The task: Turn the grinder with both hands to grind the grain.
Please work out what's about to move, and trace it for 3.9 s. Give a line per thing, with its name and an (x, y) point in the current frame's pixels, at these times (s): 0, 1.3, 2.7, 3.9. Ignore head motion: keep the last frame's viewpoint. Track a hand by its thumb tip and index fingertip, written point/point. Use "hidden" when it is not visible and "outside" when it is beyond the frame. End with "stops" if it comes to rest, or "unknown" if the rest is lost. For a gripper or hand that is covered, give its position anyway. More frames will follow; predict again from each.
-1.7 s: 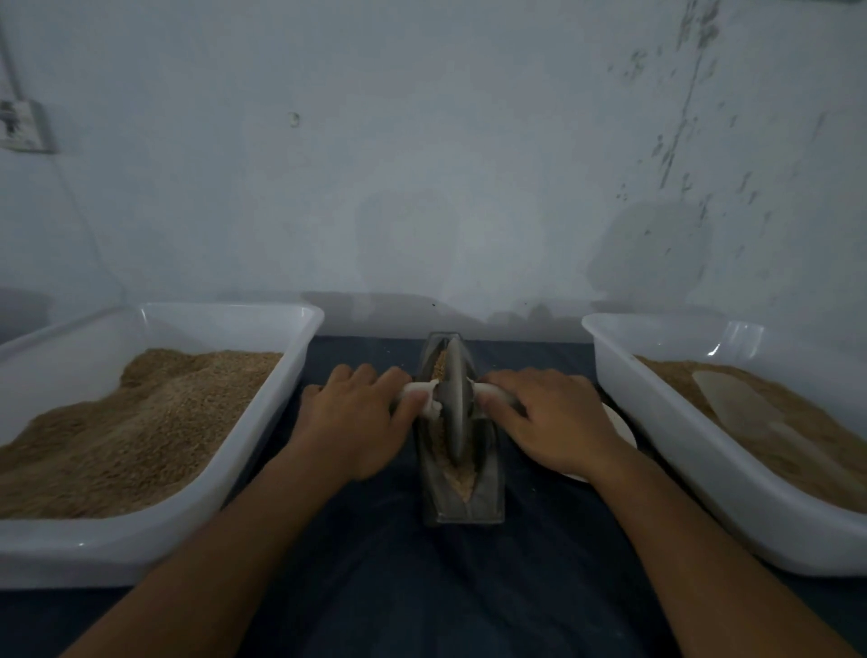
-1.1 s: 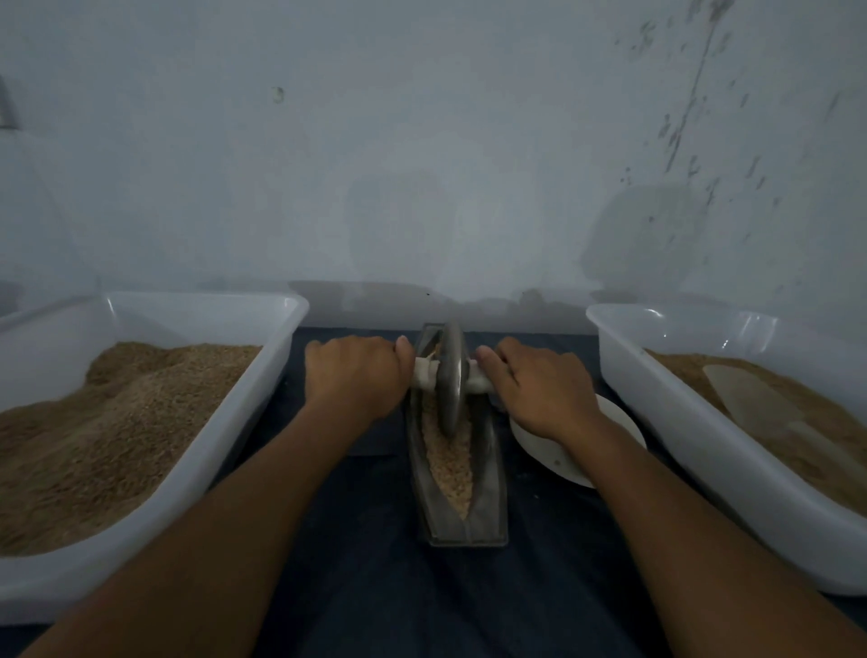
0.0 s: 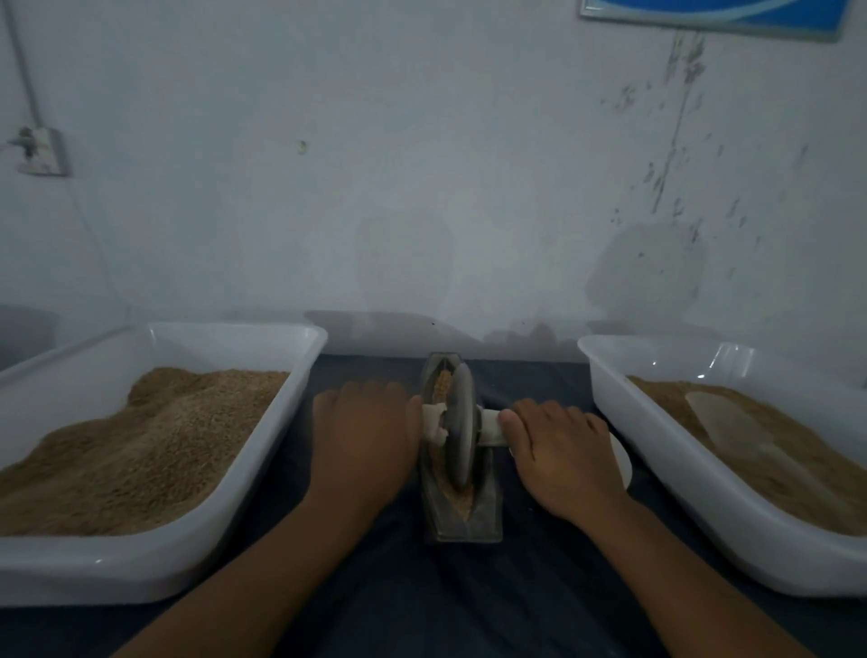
metal grinding wheel with white-wrapped handles: (462, 425) (457, 392) (462, 428) (458, 394)
left hand: (408, 393)/(389, 418) (402, 366)/(395, 385) (411, 396)/(388, 424) (404, 367)/(399, 386)
right hand: (513, 412)/(516, 429) (495, 367)/(511, 404) (523, 405)/(527, 444) (502, 370)/(514, 407)

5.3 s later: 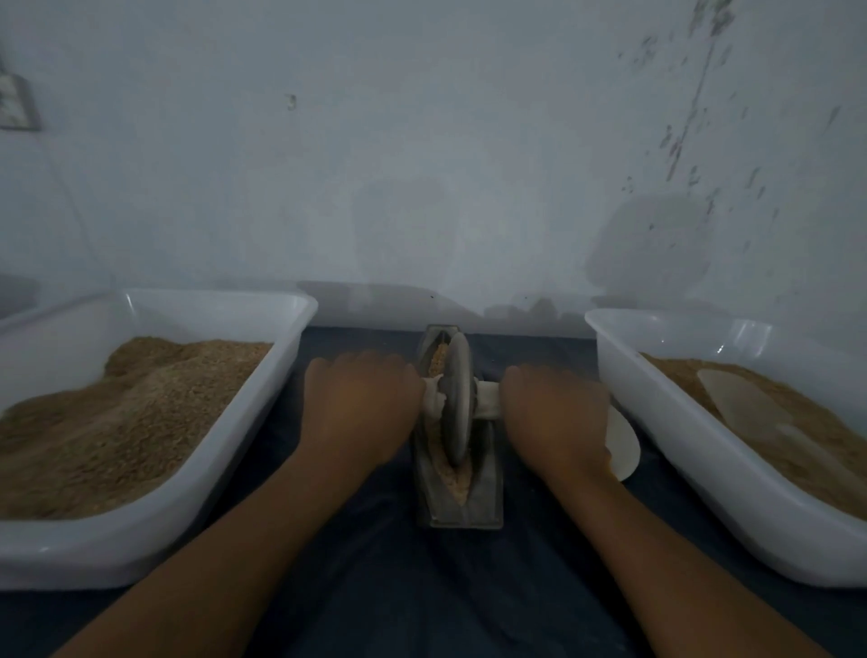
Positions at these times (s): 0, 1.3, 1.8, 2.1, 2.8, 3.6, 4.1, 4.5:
metal grinding wheel with white-wrapped handles: (458, 397) (454, 378) (461, 399) (462, 406) (452, 376) (454, 378) (460, 397) (457, 392)
left hand: (406, 365)/(389, 390) (409, 347)/(395, 370) (409, 365)/(394, 399) (410, 372)/(395, 405) (406, 353)/(395, 368) (408, 368)/(399, 377) (421, 367)/(398, 403) (422, 365)/(397, 395)
right hand: (524, 371)/(526, 409) (515, 351)/(513, 371) (524, 374)/(522, 414) (527, 380)/(527, 421) (513, 350)/(513, 375) (513, 362)/(514, 376) (521, 369)/(514, 404) (516, 362)/(511, 395)

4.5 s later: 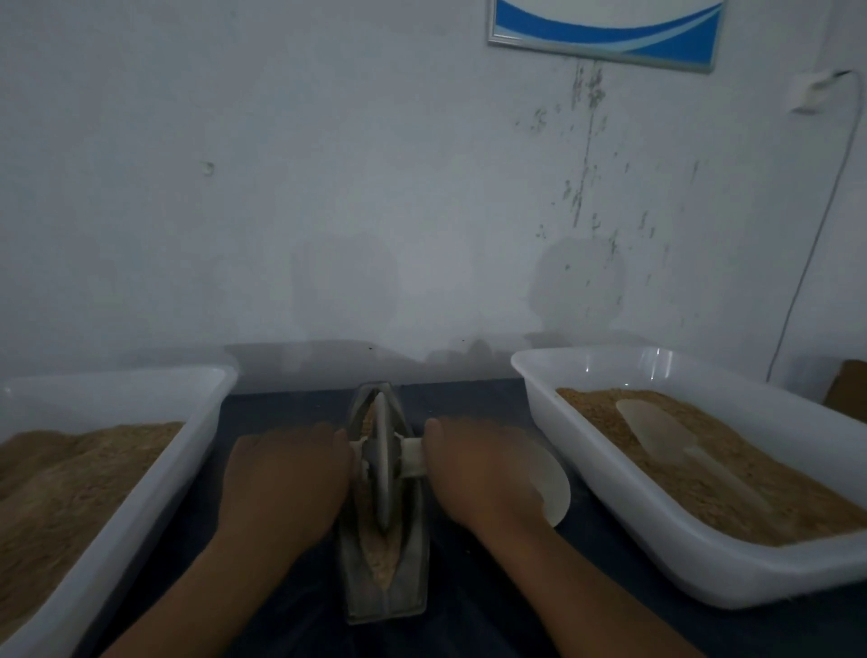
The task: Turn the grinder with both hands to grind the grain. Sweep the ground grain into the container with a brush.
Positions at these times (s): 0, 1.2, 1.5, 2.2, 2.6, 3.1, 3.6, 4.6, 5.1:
metal grinding wheel with white-wrapped handles: (383, 457) (382, 436) (381, 451) (380, 475) (386, 468) (386, 442) (357, 415) (264, 454) (255, 465)
orange-handled brush: hidden hidden hidden hidden hidden hidden hidden (538, 533) (536, 514)
left hand: (342, 435)/(320, 470) (340, 424)/(329, 432) (336, 428)/(321, 453) (336, 458)/(335, 464) (307, 488)/(310, 458) (280, 469)/(280, 461) (322, 458)/(285, 474) (272, 520)/(260, 521) (262, 528)/(244, 523)
right hand: (440, 418)/(440, 452) (437, 423)/(438, 424) (432, 417)/(440, 443) (446, 444)/(440, 464) (445, 432)/(448, 469) (450, 394)/(450, 431) (402, 338)/(402, 300) (532, 508)/(548, 491) (550, 528)/(569, 534)

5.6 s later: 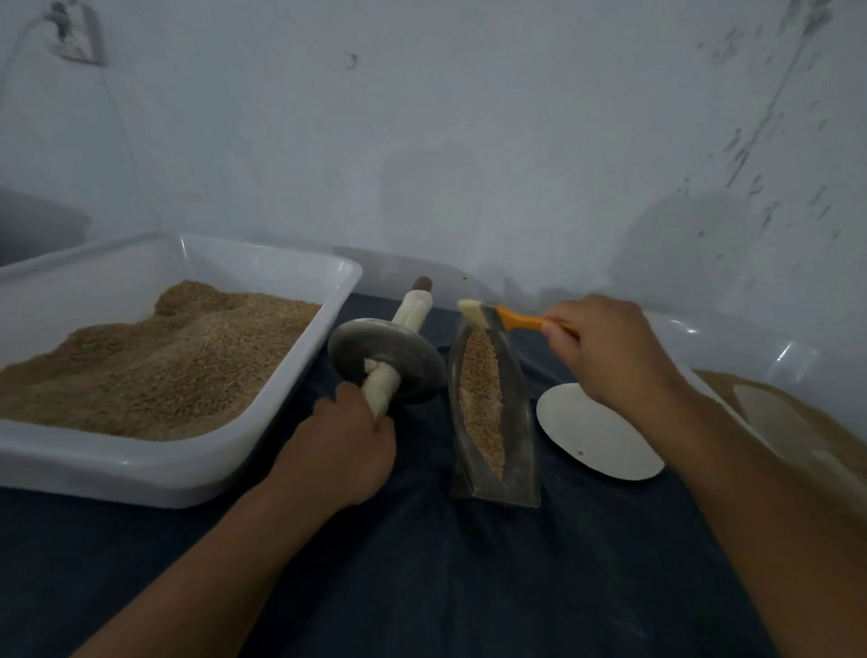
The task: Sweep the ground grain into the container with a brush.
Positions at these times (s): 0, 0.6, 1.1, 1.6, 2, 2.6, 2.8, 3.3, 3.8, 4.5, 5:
boat-shaped metal grinding trough: (489, 407) (489, 407) (489, 407) (489, 407) (489, 407) (489, 407) (489, 407) (489, 407) (489, 407) (492, 405) (514, 384)
orange-handled brush: (532, 322) (528, 360) (518, 362) (513, 360) (516, 357) (600, 415) (563, 403) (553, 388) (545, 378) (583, 356) (651, 346)
left hand: (389, 409)/(362, 403) (396, 412)/(365, 403) (400, 409)/(368, 393) (407, 413)/(370, 378) (414, 412)/(397, 379) (499, 448)/(488, 398) (496, 450)/(488, 402) (485, 441)/(476, 397) (496, 444)/(487, 461) (502, 465)/(520, 457) (527, 435)/(544, 422)
right hand: (551, 318)/(554, 332) (539, 359)/(549, 382) (523, 356)/(537, 379) (517, 352)/(537, 378) (516, 347)/(539, 376) (614, 396)/(589, 400) (568, 392)/(559, 407) (547, 357)/(542, 372) (538, 343)/(553, 372) (607, 332)/(608, 358) (674, 318)/(659, 338)

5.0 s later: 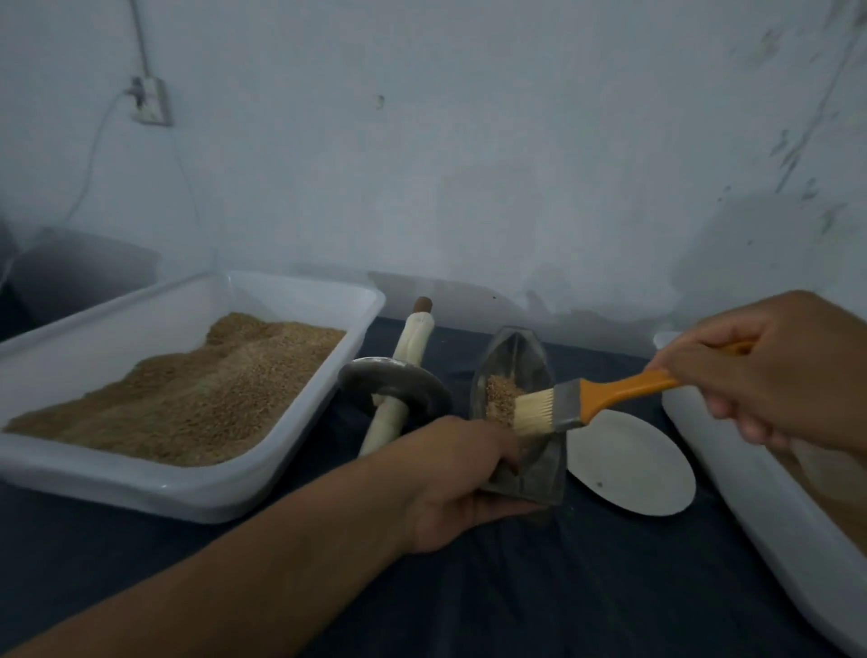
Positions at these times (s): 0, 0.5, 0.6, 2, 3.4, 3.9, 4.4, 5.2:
boat-shaped metal grinding trough: (518, 415) (475, 255) (412, 234) (193, 272) (130, 243) hidden hidden (525, 414)
orange-handled brush: (633, 387) (565, 190) (492, 172) (246, 252) (270, 283) hidden hidden (509, 315)
left hand: (525, 467)/(544, 455) (457, 280)/(490, 270) (389, 255)/(419, 247) (125, 287)/(144, 292) (19, 185)/(77, 172) unknown
right hand: (657, 358)/(646, 377) (639, 121)/(644, 182) (548, 116)/(563, 158) (269, 249)/(270, 254) (293, 284)/(299, 300) unknown

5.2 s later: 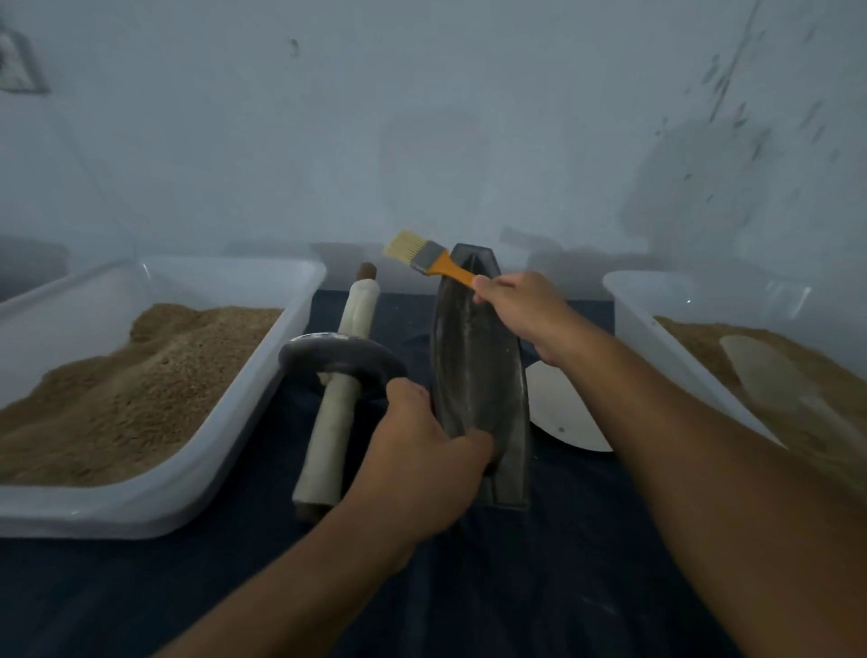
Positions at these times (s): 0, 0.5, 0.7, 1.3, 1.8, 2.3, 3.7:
metal grinding wheel with white-wrapped handles: (343, 364) (343, 364) (343, 364) (343, 364) (345, 363) (367, 315) (462, 354)
boat-shaped metal grinding trough: (478, 373) (466, 386) (467, 388) (457, 389) stops
orange-handled brush: (454, 271) (440, 302) (442, 305) (600, 385) (596, 431) (603, 437) hidden
left hand: (487, 438)/(446, 409) (478, 442)/(440, 420) (472, 439)/(438, 418) (421, 408)/(394, 390) (360, 421)/(328, 407) (373, 366)/(356, 355) (400, 357)/(403, 346)
right hand: (476, 273)/(473, 304) (462, 305)/(460, 331) (463, 307)/(460, 334) (621, 380)/(633, 419) (595, 423)/(638, 419) (484, 256)/(496, 274) (534, 333)/(537, 346)

